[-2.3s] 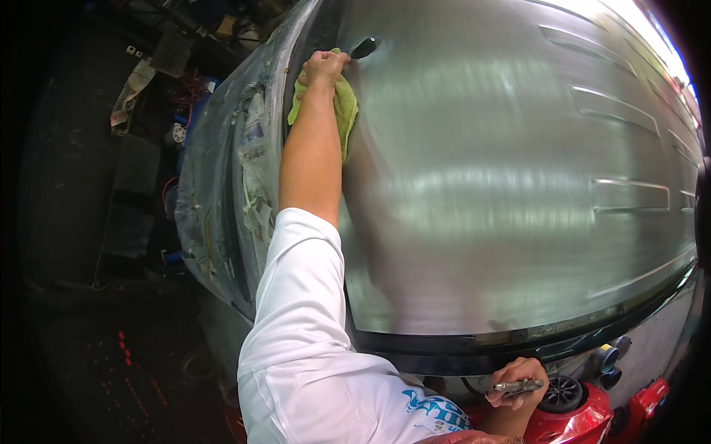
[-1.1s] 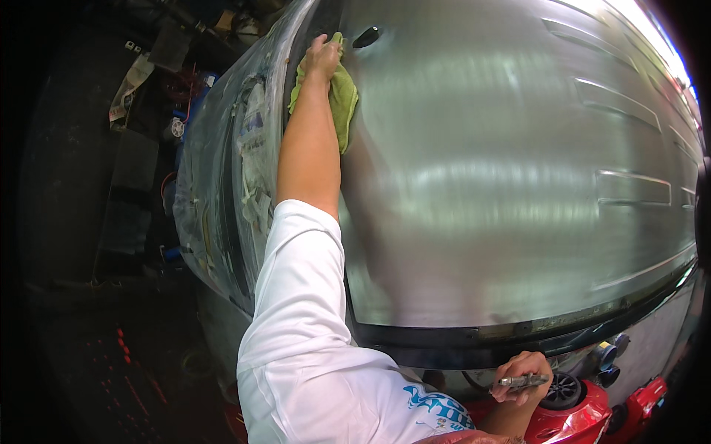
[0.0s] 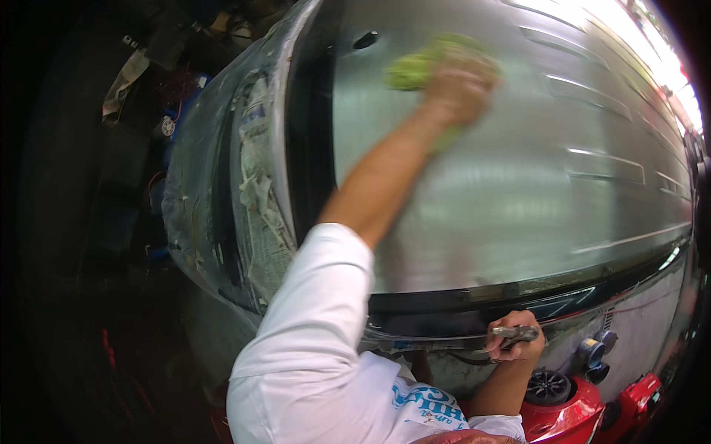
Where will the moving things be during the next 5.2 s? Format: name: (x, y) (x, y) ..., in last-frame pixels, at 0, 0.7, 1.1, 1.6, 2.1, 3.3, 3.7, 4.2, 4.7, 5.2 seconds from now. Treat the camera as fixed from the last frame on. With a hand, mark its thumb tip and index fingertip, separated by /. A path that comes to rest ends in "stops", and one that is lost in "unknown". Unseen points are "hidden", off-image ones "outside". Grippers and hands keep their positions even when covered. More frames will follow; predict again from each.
green microfiber cloth: (435, 67) (362, 120) (432, 214) (433, 209) (379, 246) (350, 282) (355, 282) (357, 278) stops
metal air blow gun with red hose: (514, 333) (515, 327) (509, 317) (502, 391) (608, 365) (560, 280) (576, 289) (577, 291) (542, 270) (545, 267)
left hand: (492, 88)/(492, 75) (398, 122)/(375, 103) (443, 259)/(441, 220) (440, 239)/(436, 203) (404, 274)/(389, 251) (384, 289)/(368, 284) (396, 289)/(380, 285) stops
right hand: (517, 357)/(493, 343) (520, 349)/(494, 334) (499, 338)/(478, 319) (491, 400)/(488, 376) (593, 360)/(593, 354) (538, 295)/(543, 294) (550, 299)/(557, 305) (554, 295)/(561, 306) (523, 287)/(534, 292) (540, 290)/(555, 300)

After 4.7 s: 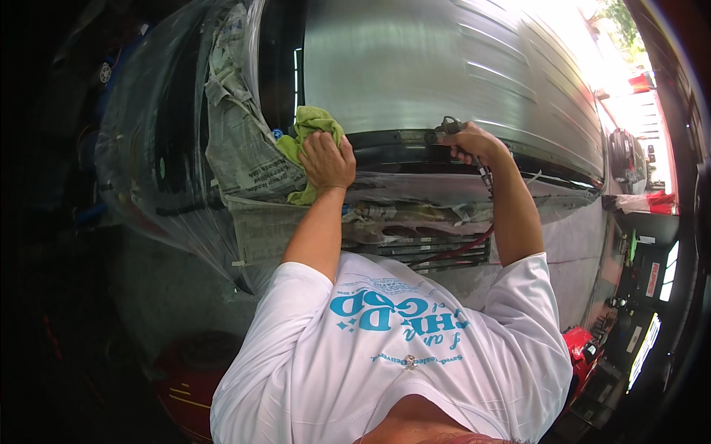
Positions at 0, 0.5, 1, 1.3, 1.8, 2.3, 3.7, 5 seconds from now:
metal air blow gun with red hose: (452, 128) (454, 122) (442, 126) (434, 127) (432, 127) (451, 132) (410, 129) (506, 146)
right hand: (439, 140)/(449, 147) (453, 141)/(467, 147) (438, 143)/(451, 148) (429, 145)/(440, 149) (426, 143)/(436, 148) (447, 148)/(454, 150) (406, 146)/(426, 155) (489, 146)/(499, 161)

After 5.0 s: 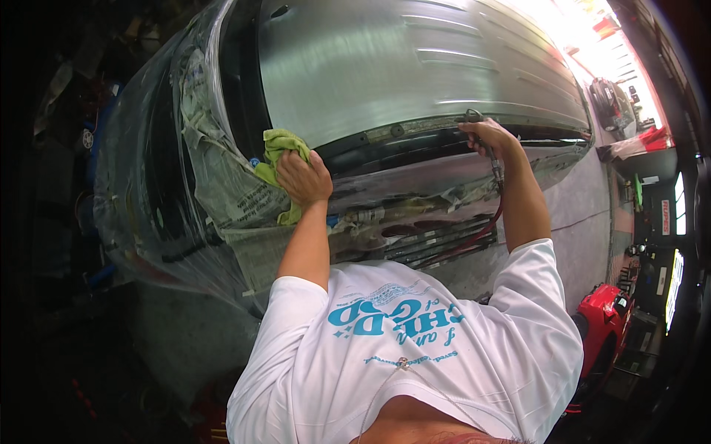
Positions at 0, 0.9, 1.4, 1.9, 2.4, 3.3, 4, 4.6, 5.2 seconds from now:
green microfiber cloth: (280, 153) (282, 156) (356, 123) (323, 127) (300, 192) (300, 183) (304, 188) (303, 194) (303, 197)
metal air blow gun with red hose: (475, 121) (401, 130) (432, 130) (420, 144) (365, 132) (301, 145) (275, 77) (275, 20) (279, 14)
left hand: (314, 152)/(297, 152) (315, 155)/(300, 151) (385, 140)/(376, 121) (349, 143)/(339, 142) (333, 195)/(321, 195) (329, 178)/(308, 170) (330, 181)/(310, 177) (330, 181)/(310, 183) (328, 182)/(311, 188)
right hand: (459, 126)/(472, 138) (392, 145)/(413, 154) (413, 141)/(431, 155) (407, 154)/(416, 164) (361, 144)/(380, 155) (300, 155)/(314, 150) (283, 87)/(295, 91) (273, 34)/(282, 35) (272, 23)/(278, 24)

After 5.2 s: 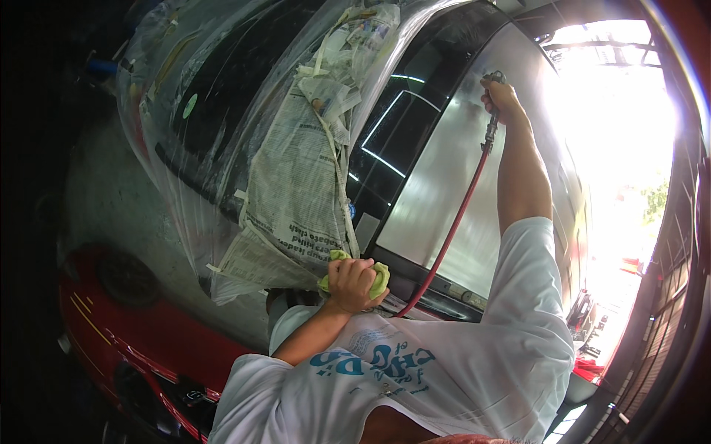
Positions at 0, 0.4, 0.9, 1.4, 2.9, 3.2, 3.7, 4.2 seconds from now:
metal air blow gun with red hose: (495, 82) (493, 89) (516, 105) (524, 113) (515, 88) (524, 89) (513, 93) (506, 83)
right hand: (482, 81)/(483, 87) (474, 92)/(481, 100) (506, 91)/(509, 100) (515, 99)/(516, 108) (503, 78)/(506, 86) (514, 78)/(515, 85) (501, 91)/(505, 99) (492, 83)/(494, 92)

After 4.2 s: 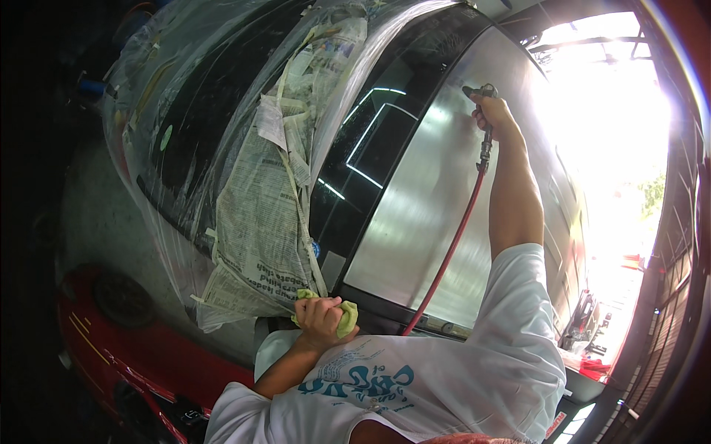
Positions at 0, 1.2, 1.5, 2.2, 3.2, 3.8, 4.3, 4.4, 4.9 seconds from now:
metal air blow gun with red hose: (487, 94) (495, 98) (485, 94) (487, 95) (447, 134) (423, 167) (405, 206) (399, 214) (379, 249)
left hand: (358, 321)/(338, 314) (361, 322)/(339, 314) (360, 321)/(338, 314) (360, 321)/(339, 313) (359, 319)/(339, 308) (359, 312)/(341, 298) (356, 306)/(341, 296) (356, 305)/(342, 296) (355, 300)/(343, 293)
right hand: (471, 95)/(474, 105) (480, 90)/(483, 99) (472, 87)/(478, 97) (471, 87)/(476, 98) (432, 137)/(444, 150) (407, 170)/(420, 182) (388, 213)/(403, 224) (383, 221)/(399, 231) (363, 256)/(381, 266)

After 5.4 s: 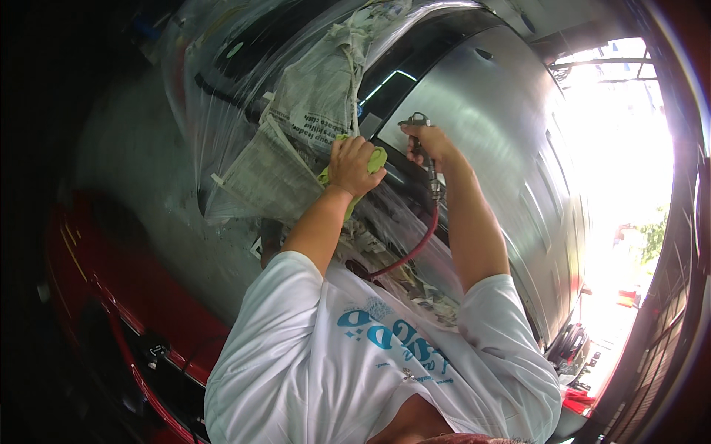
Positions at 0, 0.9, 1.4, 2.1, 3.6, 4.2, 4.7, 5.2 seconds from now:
green microfiber cloth: (355, 161) (401, 123) (406, 114) (452, 47) (430, 65) (397, 144) (381, 124) (425, 166)
metal air blow gun with red hose: (418, 127) (438, 174) (424, 163) (419, 164) (427, 144) (425, 250) (446, 269) (521, 278)
left hand: (381, 166)/(372, 153) (404, 127)/(398, 99) (424, 131)/(424, 99) (462, 51)/(461, 40) (447, 73)/(452, 59) (418, 179)/(425, 153) (393, 137)/(404, 114) (443, 183)/(443, 159)
right hand: (402, 124)/(410, 139) (423, 166)/(416, 173) (421, 158)/(408, 167) (409, 155)/(396, 162) (424, 143)/(407, 149) (422, 249)/(405, 256) (433, 261)/(433, 260) (520, 267)/(508, 273)

